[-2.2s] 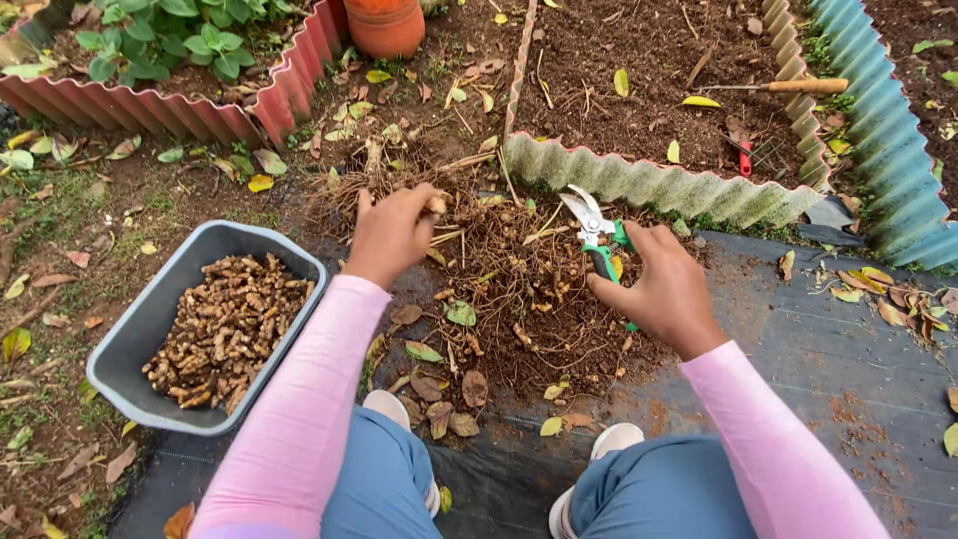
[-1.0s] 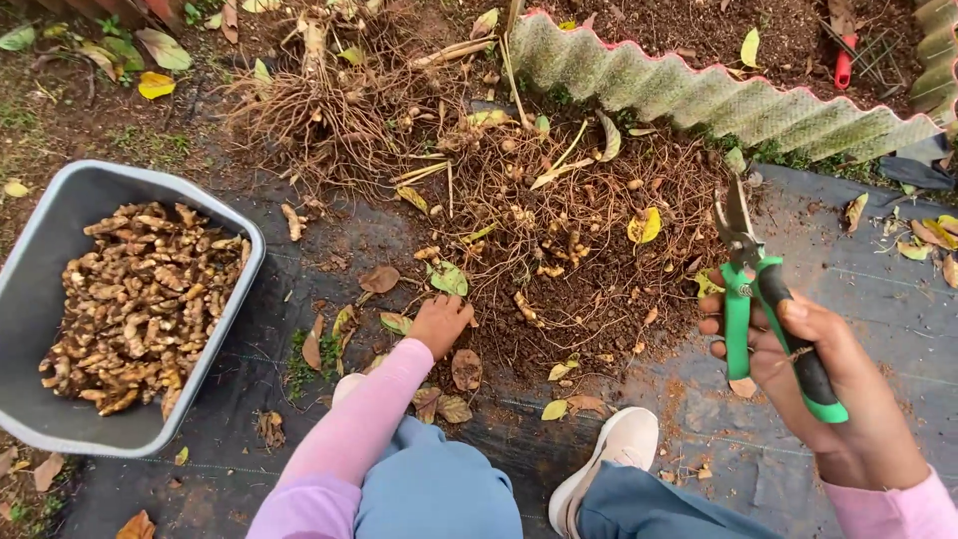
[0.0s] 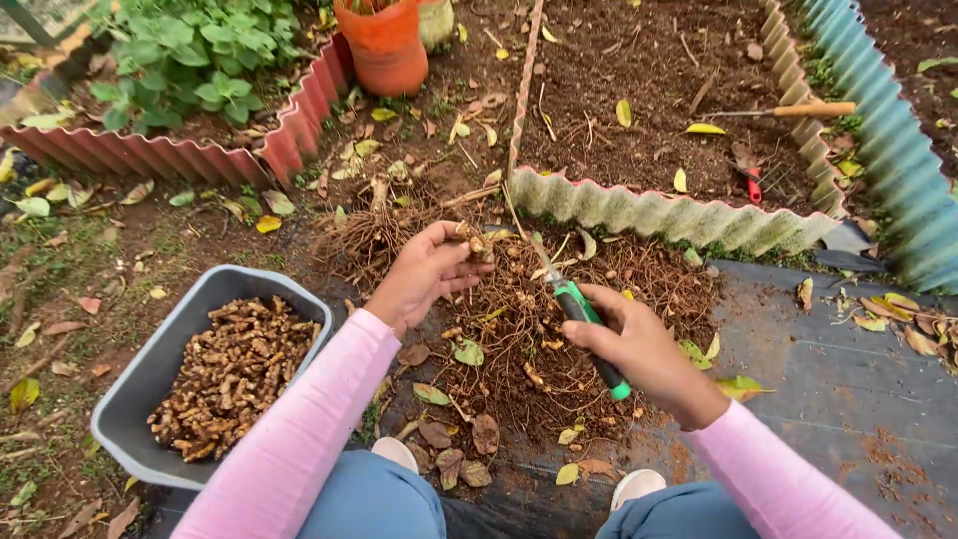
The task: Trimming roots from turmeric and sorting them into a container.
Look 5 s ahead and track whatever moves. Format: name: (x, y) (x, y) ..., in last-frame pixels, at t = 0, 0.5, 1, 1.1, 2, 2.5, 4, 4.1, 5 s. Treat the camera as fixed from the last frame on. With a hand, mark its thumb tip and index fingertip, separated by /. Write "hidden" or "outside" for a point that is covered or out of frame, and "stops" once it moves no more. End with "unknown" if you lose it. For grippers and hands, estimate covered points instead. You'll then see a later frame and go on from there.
green-handled pruning shears: (572, 304) (547, 334) (574, 322) (555, 328) (575, 319) (554, 328) (585, 331) (584, 339) (644, 332)
knobby turmeric piece: (476, 244) (488, 290) (498, 296) (488, 290) (476, 289) (488, 298) (503, 291) (500, 287) (272, 300)
left hand: (465, 244)/(470, 236) (483, 279)/(495, 267) (481, 280)/(494, 273) (472, 272)/(481, 278) (457, 273)/(468, 280) (473, 276)/(488, 287) (495, 291)/(504, 284) (497, 288)/(504, 281) (274, 296)/(265, 292)
right hand: (567, 331)/(564, 294) (545, 388)/(575, 314) (563, 362)/(597, 302) (560, 384)/(585, 303) (589, 368)/(604, 289) (568, 374)/(578, 298) (589, 375)/(606, 309) (588, 381)/(597, 317) (647, 347)/(635, 325)

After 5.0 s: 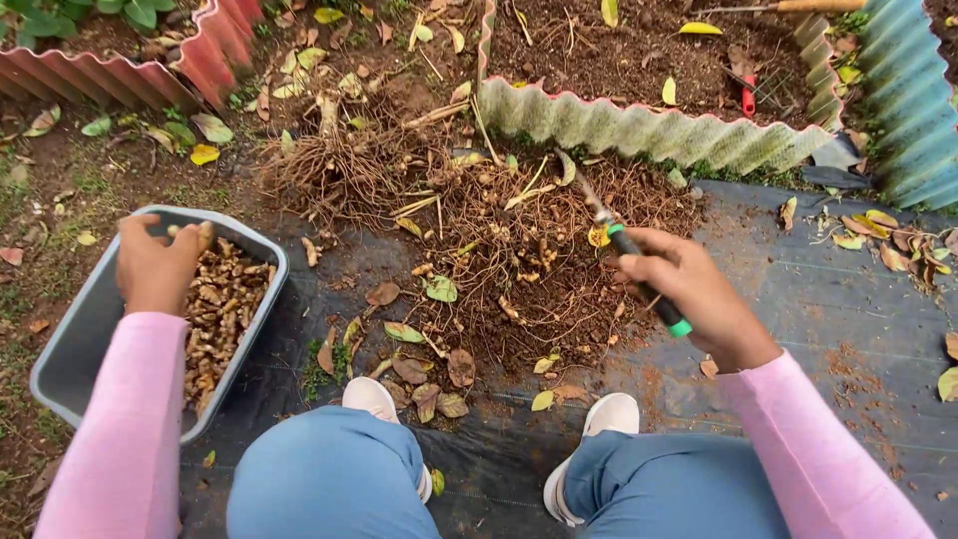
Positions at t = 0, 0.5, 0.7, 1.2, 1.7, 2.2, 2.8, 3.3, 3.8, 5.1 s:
green-handled pruning shears: (623, 247) (685, 193) (675, 187) (671, 184) (602, 220) (499, 237) (480, 239) (503, 229) (519, 213) (568, 248)
long turmeric piece: (509, 310) (512, 306) (509, 293) (502, 260) (602, 194) (517, 239) (494, 217) (488, 194) (485, 188) (479, 222)
left hand: (203, 230)/(193, 226) (501, 316)/(506, 312) (503, 326)/(521, 317) (506, 288)/(500, 291) (577, 175)/(589, 176) (485, 195)/(495, 207) (499, 219)/(504, 218) (503, 198)/(507, 199) (492, 196)/(495, 194) (500, 220)/(497, 206)
right hand: (626, 263)/(613, 239) (718, 208)/(654, 189) (690, 207)/(647, 186) (727, 194)/(643, 191) (574, 249)/(590, 200) (614, 200)/(601, 212) (477, 319)/(505, 211) (500, 253)/(492, 204) (494, 241)/(494, 226) (597, 294)/(598, 217)

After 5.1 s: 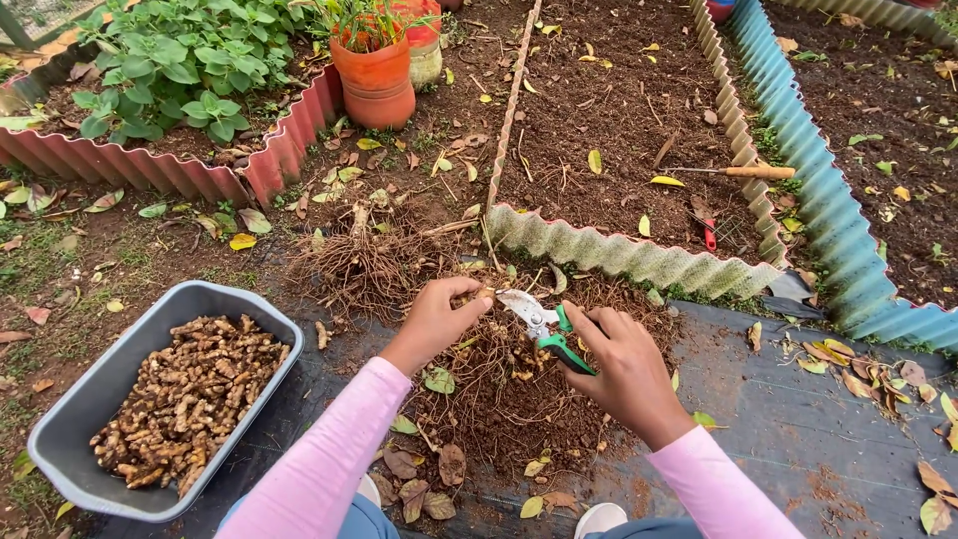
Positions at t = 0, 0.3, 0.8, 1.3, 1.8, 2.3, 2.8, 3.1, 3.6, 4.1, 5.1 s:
right hand: (567, 366)/(568, 301) (570, 369)/(572, 306) (551, 389)/(553, 308) (554, 389)/(559, 308) (555, 385)/(555, 310) (551, 380)/(572, 306) (543, 387)/(568, 311) (543, 386)/(567, 310) (546, 385)/(562, 306) (549, 388)/(565, 311) (561, 370)/(583, 302)

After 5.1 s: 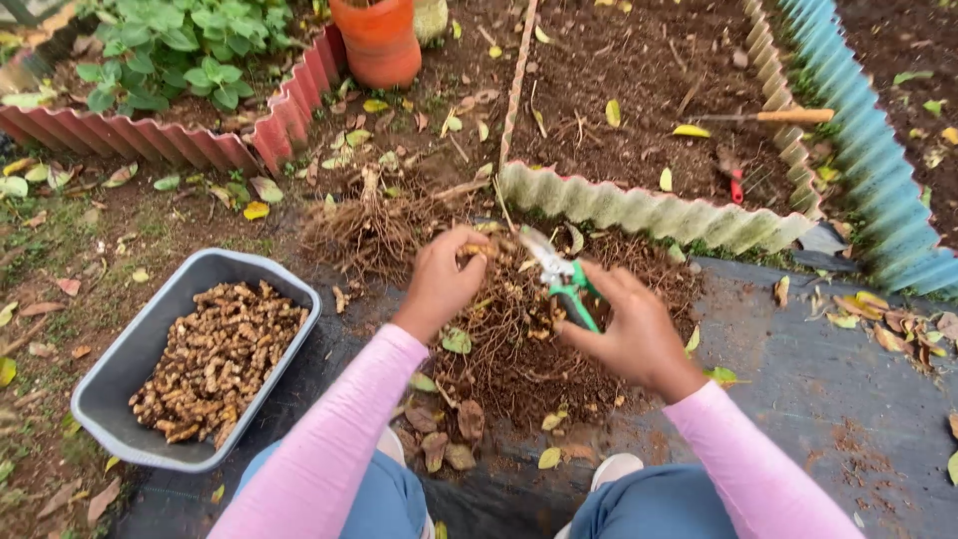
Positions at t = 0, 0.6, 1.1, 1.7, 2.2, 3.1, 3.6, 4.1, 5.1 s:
green-handled pruning shears: (561, 280) (598, 275) (593, 297) (585, 301) (570, 293) (527, 291) (521, 286) (533, 286) (597, 315)
long turmeric piece: (477, 249) (206, 292) hidden hidden hidden hidden hidden hidden hidden
short turmeric piece: hidden (430, 321) (430, 321) (440, 333) (444, 292) (467, 233) (470, 231) (468, 237) hidden
left hand: (482, 258)/(489, 249) (223, 292)/(206, 285) (427, 342)/(426, 336) (434, 353)/(430, 342) (438, 304)/(448, 297) (475, 254)/(467, 240) (474, 254)/(474, 233) (470, 254)/(472, 229) (222, 319)/(199, 311)
right hand: (562, 331)/(586, 262) (593, 321)/(615, 257) (594, 340)/(603, 281) (583, 340)/(595, 284) (570, 334)/(584, 274) (528, 339)/(536, 283) (520, 334)/(529, 280) (532, 335)/(550, 274) (602, 352)/(612, 298)

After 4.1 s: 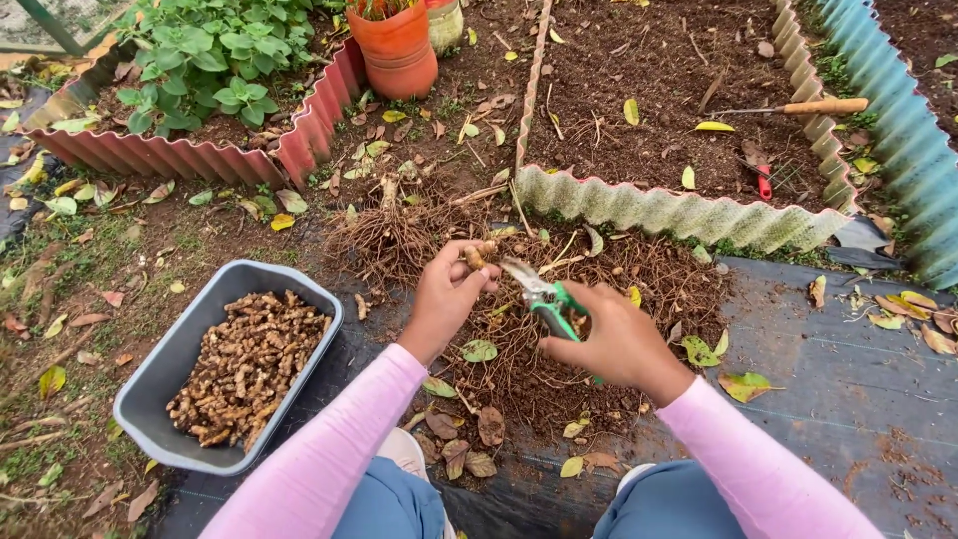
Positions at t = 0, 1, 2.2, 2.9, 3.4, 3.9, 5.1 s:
green-handled pruning shears: (548, 299) (618, 326) (612, 357) (592, 323) (540, 257) (549, 247) (566, 244)
turmeric piece with root hairs: (361, 305) (361, 305) (386, 308) (415, 313) (488, 287) (493, 277) (531, 259)
left hand: (485, 270)/(487, 245) (262, 331)/(241, 324) (385, 317)/(381, 304) (411, 312)/(415, 312) (493, 283)/(504, 282) (494, 256)/(507, 269) (434, 260)/(438, 250)
right hand: (546, 348)/(566, 287) (623, 364)/(634, 308) (626, 383)/(622, 341) (592, 353)/(609, 314) (525, 280)/(530, 264) (524, 282)/(529, 264) (540, 264)/(549, 251)

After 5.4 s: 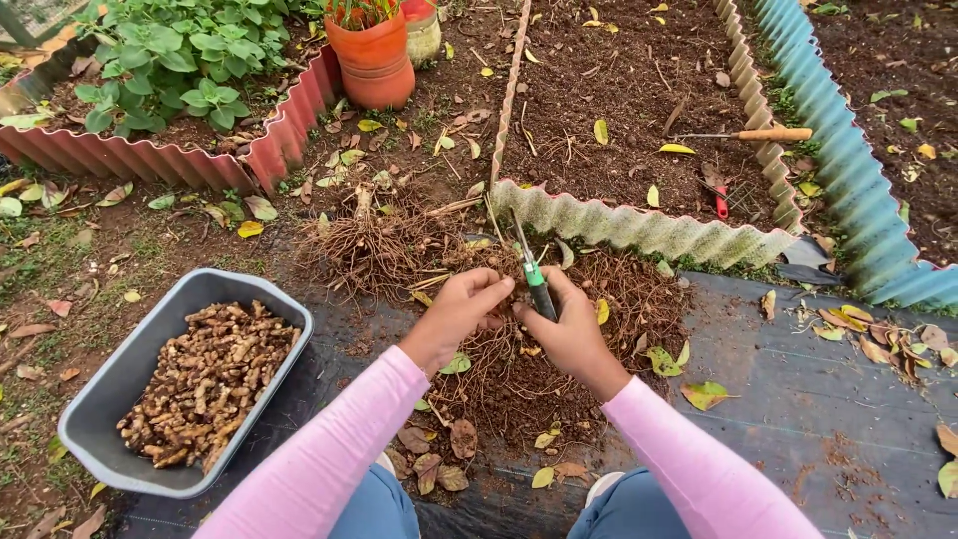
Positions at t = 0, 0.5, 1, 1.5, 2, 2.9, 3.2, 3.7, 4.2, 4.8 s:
green-handled pruning shears: (533, 275) (552, 300) (552, 304) (550, 307) (542, 315) stops
turmeric piece with root hairs: (506, 296) (489, 259) (494, 269) (498, 273) (495, 281) (488, 281) stops
left hand: (509, 282)/(511, 292) (480, 259)/(485, 252) (488, 260)/(495, 269) (494, 272)/(509, 270) (495, 289)/(508, 281) (486, 278)/(496, 269) (486, 277)/(498, 271) (488, 283)/(501, 276) (484, 280)/(487, 276) (484, 288)/(492, 271)
right hand: (515, 306)/(522, 288) (544, 333)/(569, 284) (548, 342)/(571, 287) (544, 342)/(570, 290) (541, 348)/(563, 293) (539, 352)/(560, 300) (540, 351)/(562, 298) (534, 354)/(557, 307) (534, 346)/(552, 317) (535, 353)/(561, 302)

